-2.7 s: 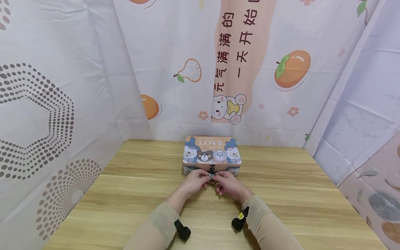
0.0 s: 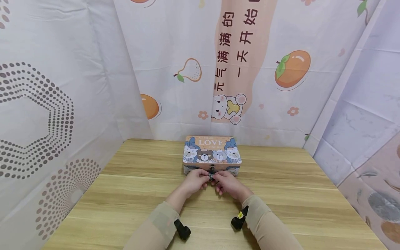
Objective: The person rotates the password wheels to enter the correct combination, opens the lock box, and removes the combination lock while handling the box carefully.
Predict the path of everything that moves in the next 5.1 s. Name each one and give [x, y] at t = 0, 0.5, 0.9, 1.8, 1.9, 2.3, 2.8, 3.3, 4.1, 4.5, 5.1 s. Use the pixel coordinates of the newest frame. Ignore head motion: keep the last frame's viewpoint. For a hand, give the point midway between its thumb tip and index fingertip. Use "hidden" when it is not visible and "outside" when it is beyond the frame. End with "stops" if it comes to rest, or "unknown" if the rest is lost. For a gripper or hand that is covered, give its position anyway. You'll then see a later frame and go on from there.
right hand: [210, 180] [212, 178] [214, 177] [211, 180] [211, 180] [210, 181] [211, 181] [210, 182] [211, 177] stops

